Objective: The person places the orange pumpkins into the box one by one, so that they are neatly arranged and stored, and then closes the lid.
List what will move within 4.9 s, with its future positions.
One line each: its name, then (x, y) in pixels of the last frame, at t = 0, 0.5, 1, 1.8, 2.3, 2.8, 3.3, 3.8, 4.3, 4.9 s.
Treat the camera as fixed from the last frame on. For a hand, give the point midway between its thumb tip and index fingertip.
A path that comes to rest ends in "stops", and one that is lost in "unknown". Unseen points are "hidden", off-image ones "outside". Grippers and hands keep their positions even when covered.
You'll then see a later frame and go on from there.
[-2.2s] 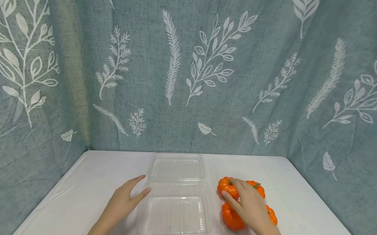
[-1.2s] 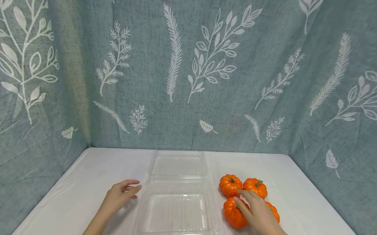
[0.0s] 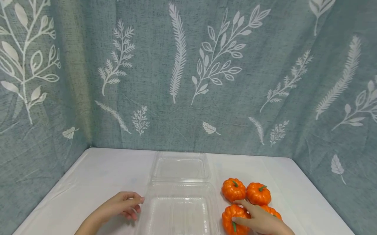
orange pumpkin: (236, 221) (240, 213) (241, 208) (236, 199) (212, 188) (191, 191) (172, 197) (164, 201) (161, 200) (161, 197)
right hand: (223, 210) (228, 200) (229, 197) (222, 192) (200, 182) (180, 186) (162, 192) (154, 196) (151, 193) (151, 192)

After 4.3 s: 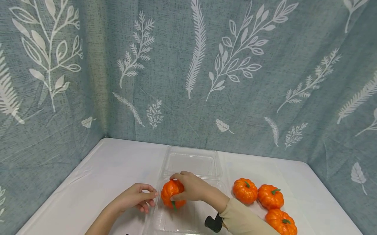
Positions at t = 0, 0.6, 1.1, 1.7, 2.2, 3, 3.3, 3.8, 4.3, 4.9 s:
right hand: (164, 187) (164, 186) (165, 184) (165, 183) (167, 180) (181, 185) (187, 189) (193, 192) (208, 193) (229, 196)

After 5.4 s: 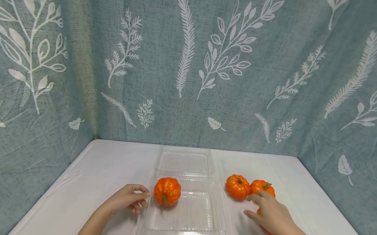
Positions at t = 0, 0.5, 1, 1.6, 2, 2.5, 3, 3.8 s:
right hand: (237, 205) (250, 208) (252, 213) (252, 212) (253, 214) (255, 215) (257, 212) (258, 215)

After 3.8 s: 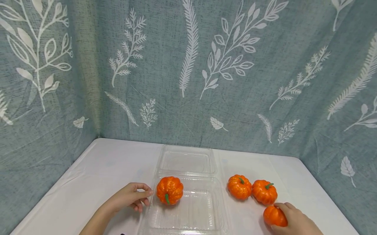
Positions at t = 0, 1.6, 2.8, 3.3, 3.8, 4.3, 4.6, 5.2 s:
orange pumpkin: (276, 218) (257, 210) (214, 200) (189, 203) (176, 208) (170, 211) (169, 213) (167, 214)
right hand: (260, 215) (242, 207) (201, 197) (177, 200) (165, 204) (159, 205) stops

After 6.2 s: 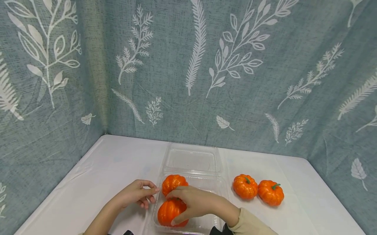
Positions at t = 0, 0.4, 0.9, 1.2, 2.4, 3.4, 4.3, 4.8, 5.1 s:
right hand: (163, 208) (163, 206) (167, 201) (175, 199) (211, 197) (235, 181) (239, 177) (240, 180) (240, 181)

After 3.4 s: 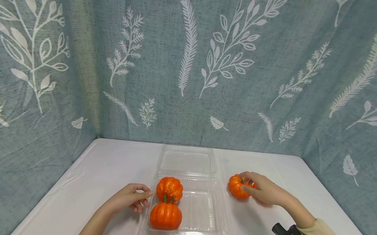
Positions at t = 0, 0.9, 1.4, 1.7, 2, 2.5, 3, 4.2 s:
orange pumpkin: (240, 187) (240, 187) (240, 187) (240, 187) (239, 187) (237, 188) (236, 188) (245, 194)
right hand: (230, 181) (234, 177) (235, 180) (235, 181) (234, 182) (231, 182) (227, 182) (234, 188)

